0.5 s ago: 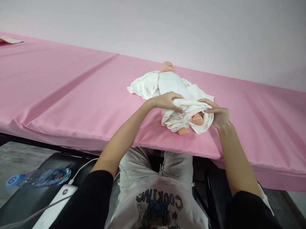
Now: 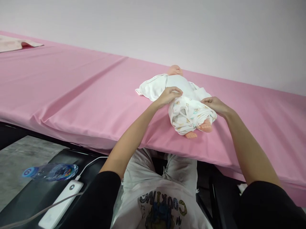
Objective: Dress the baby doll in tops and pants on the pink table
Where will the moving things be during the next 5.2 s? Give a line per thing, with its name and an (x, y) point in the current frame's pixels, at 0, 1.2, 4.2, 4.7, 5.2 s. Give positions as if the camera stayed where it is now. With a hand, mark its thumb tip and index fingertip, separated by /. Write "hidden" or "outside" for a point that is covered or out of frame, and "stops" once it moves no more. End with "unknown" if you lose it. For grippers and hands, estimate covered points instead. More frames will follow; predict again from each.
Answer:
baby doll: (183, 99) (183, 99) (185, 88) (186, 84) (186, 79)
white printed baby pants: (190, 114) (185, 109) (186, 109) (185, 110) (182, 112)
left hand: (181, 95)/(182, 95) (177, 82)/(168, 85) (170, 79)/(177, 79) (170, 79)/(169, 85) (171, 83)/(169, 85)
right hand: (197, 106)/(201, 107) (192, 83)/(195, 87) unknown

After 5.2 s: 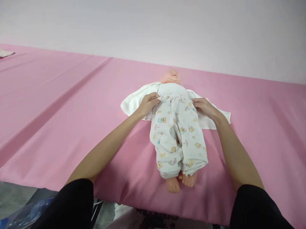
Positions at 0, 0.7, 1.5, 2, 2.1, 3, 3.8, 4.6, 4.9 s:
white printed baby pants: (177, 132) (176, 130) (176, 124) (176, 125) (176, 125) (175, 135) stops
left hand: (160, 101)/(157, 103) (159, 95)/(155, 97) (159, 87)/(160, 87) (166, 86)/(167, 86) (167, 86)/(168, 86) (147, 88)/(146, 93) (180, 81)/(185, 82) (182, 90)/(180, 91) (179, 82)/(176, 86)
right hand: (191, 105)/(192, 107) (190, 101)/(188, 104) (186, 92)/(187, 92) (186, 88)/(188, 93) (185, 88)/(186, 91) (199, 96)/(199, 92) (181, 89)/(183, 88) (184, 89)/(183, 91) (181, 87)/(182, 90)

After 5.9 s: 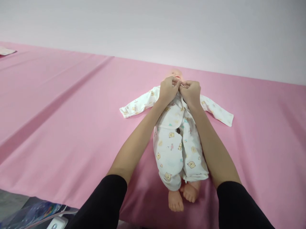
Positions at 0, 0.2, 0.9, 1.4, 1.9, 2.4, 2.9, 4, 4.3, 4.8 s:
left hand: (179, 82)/(180, 84) (176, 85)/(180, 85) (178, 83)/(180, 86) (175, 85)/(176, 81) (174, 85)/(175, 81) (178, 88)/(180, 83) (181, 99)/(184, 98) (180, 102)/(180, 106) (178, 96)/(180, 99) (180, 94)/(183, 96)
right hand: (179, 86)/(178, 89) (181, 85)/(180, 87) (180, 85)/(180, 89) (176, 84)/(179, 88) (177, 84)/(180, 88) (182, 86)/(179, 87) (182, 98)/(188, 100) (189, 98)/(187, 96) (185, 98)/(185, 98) (186, 96)/(187, 97)

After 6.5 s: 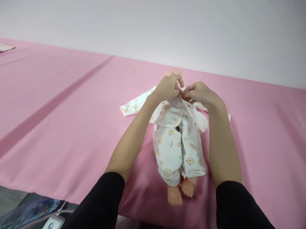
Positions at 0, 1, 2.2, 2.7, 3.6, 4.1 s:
left hand: (176, 92)/(182, 89) (176, 103)/(177, 105) (182, 106)/(186, 106) (179, 107)/(186, 102) (187, 106)/(188, 105) (183, 118)/(182, 110)
right hand: (182, 98)/(182, 98) (183, 100)/(181, 102) (191, 108)/(189, 111) (188, 115)/(185, 113) (185, 110)/(188, 109) (184, 111)/(184, 112)

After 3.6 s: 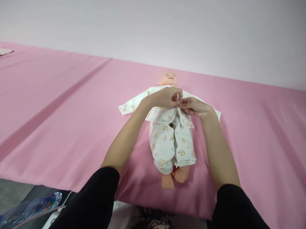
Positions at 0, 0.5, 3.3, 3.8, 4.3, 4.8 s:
left hand: (178, 104)/(179, 104) (175, 115)/(174, 108) unknown

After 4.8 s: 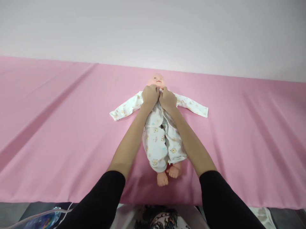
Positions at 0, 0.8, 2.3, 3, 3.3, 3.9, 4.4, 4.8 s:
left hand: (157, 87)/(156, 92) (158, 89)/(159, 89) (161, 88)/(165, 89) (160, 97)/(162, 98) (160, 98)/(162, 99) (159, 96)/(164, 91) (158, 97)/(161, 100) (161, 95)/(164, 98)
right hand: (162, 91)/(161, 92) (163, 90)/(161, 89) (165, 89)/(166, 89) (166, 99)/(166, 101) (166, 99)/(165, 100) (165, 95)/(167, 97) (167, 98)/(167, 97) (166, 97)/(168, 101)

